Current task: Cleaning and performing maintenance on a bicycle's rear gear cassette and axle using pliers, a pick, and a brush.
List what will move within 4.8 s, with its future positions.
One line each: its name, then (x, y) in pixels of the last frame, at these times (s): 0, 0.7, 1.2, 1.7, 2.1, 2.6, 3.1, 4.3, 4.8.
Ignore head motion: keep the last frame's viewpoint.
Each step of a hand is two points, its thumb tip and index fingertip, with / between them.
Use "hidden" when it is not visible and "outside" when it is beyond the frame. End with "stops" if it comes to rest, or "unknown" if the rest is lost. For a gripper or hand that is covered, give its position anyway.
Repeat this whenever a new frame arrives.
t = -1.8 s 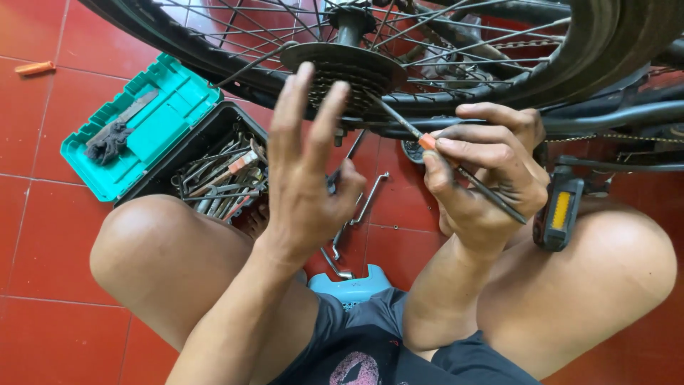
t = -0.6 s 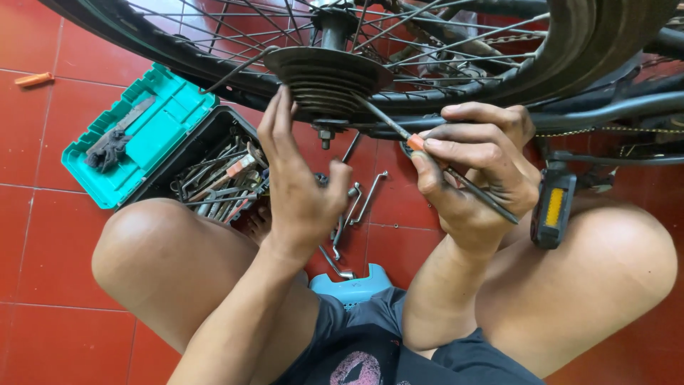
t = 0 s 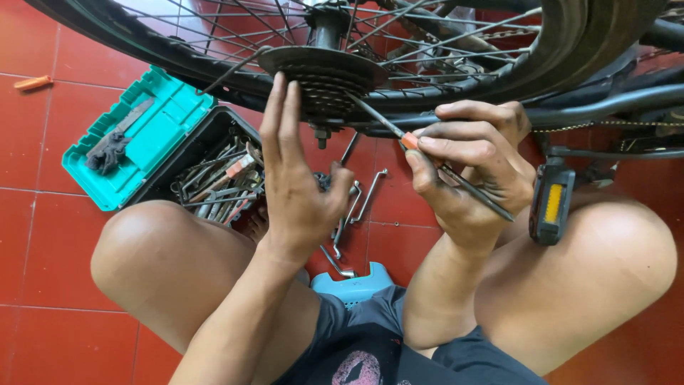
thin screwdriver pick with orange collar: (426, 155) (428, 155) (436, 166) (418, 159) (419, 158) (414, 162) (421, 163) stops
left hand: (337, 168)/(296, 90) (312, 155)/(282, 97) (309, 159)/(284, 97) (334, 168)/(309, 95) (317, 159)/(278, 98) (327, 167)/(311, 98) (308, 155)/(261, 98) (317, 166)/(304, 94) (313, 163)/(292, 90)
right hand: (405, 152)/(421, 149) (406, 152)/(424, 149) (424, 159)/(435, 160) (399, 154)/(415, 152) (401, 153)/(418, 150) (393, 161)/(412, 154) (398, 153)/(413, 152) stops

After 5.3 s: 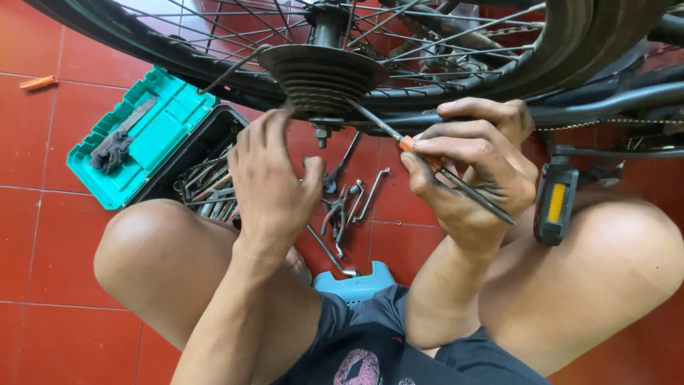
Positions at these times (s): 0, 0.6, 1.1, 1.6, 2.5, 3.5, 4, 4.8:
left hand: (311, 159)/(290, 107) (306, 158)/(273, 88) (324, 163)/(306, 94) (315, 162)/(284, 86) (314, 159)/(279, 88) (308, 159)/(280, 98) (322, 166)/(302, 98) (324, 159)/(277, 89)

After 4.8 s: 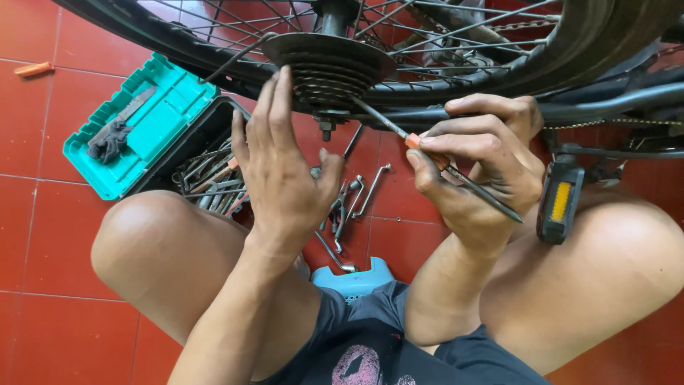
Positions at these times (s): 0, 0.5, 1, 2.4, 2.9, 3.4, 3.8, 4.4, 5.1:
left hand: (328, 152)/(284, 78) (331, 159)/(306, 83) (338, 166)/(319, 87) (311, 144)/(272, 82) (320, 155)/(308, 83) (313, 148)/(294, 75) (321, 150)/(285, 84) (314, 156)/(288, 85) (328, 156)/(292, 84)

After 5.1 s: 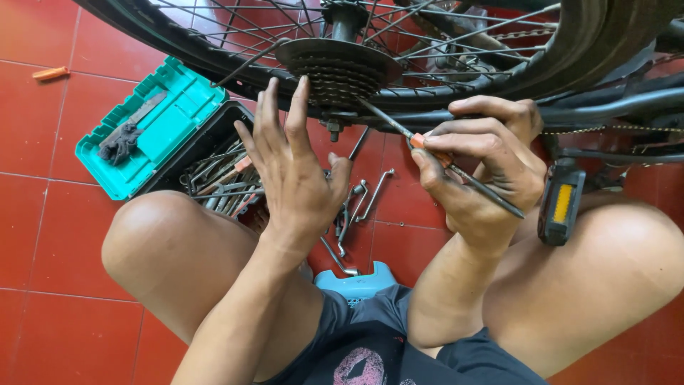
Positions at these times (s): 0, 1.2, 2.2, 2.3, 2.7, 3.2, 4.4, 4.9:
left hand: (336, 156)/(304, 86) (345, 165)/(351, 164) (315, 151)/(319, 90) (319, 149)/(306, 85) (338, 160)/(335, 151) (290, 153)/(306, 146) (312, 151)/(318, 81) (310, 148)/(296, 80)

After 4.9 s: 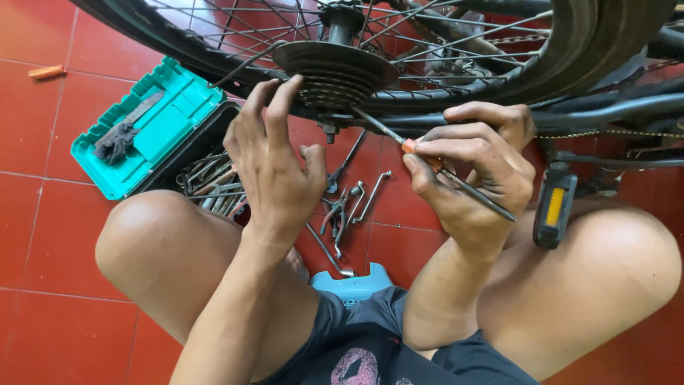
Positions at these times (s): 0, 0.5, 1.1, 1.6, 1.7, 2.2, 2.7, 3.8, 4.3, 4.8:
rear gear cassette: (333, 82) (335, 83) (332, 86) (338, 84) (339, 87) (336, 87) (324, 89) (332, 90) (337, 87) (329, 97)
left hand: (308, 149)/(295, 82) (309, 150)/(301, 88) (329, 155)/(330, 83) (306, 146)/(273, 87) (322, 152)/(312, 88) (315, 164)/(289, 94) (325, 166)/(314, 91) (324, 161)/(292, 91) (339, 166)/(331, 95) (317, 153)/(303, 94)

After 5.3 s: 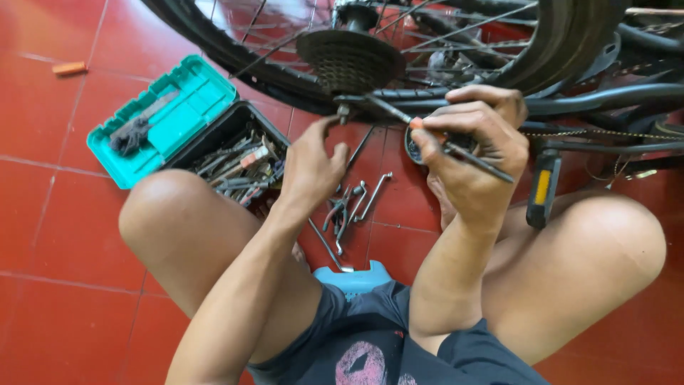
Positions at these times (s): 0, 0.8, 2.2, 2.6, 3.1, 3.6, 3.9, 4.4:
thin screwdriver pick with orange collar: (436, 137) hidden hidden (416, 139) (455, 176) (481, 174) (497, 162) (500, 156)
rear gear cassette: (347, 66) (347, 66) (347, 66) (359, 55) (366, 55) stops
spoked bicycle wheel with black tire: (357, 19) (357, 19) (357, 19) (357, 19) (368, 12) (379, 5) (380, 10) (373, 9)
yellow-handled paintbrush: hidden hidden (449, 69) (408, 86) (428, 107) (447, 105) (466, 103) (463, 100)
left hand: (340, 148)/(333, 119) (334, 127)/(317, 79) (332, 121)/(331, 68) (355, 111)/(347, 49) unknown
right hand: (415, 134)/(426, 126) (331, 202)/(331, 208) (437, 78)/(434, 54) (403, 113)/(395, 80) (421, 130)/(423, 105) (437, 120)/(441, 105) (457, 113)/(460, 97) (453, 106)/(454, 90)

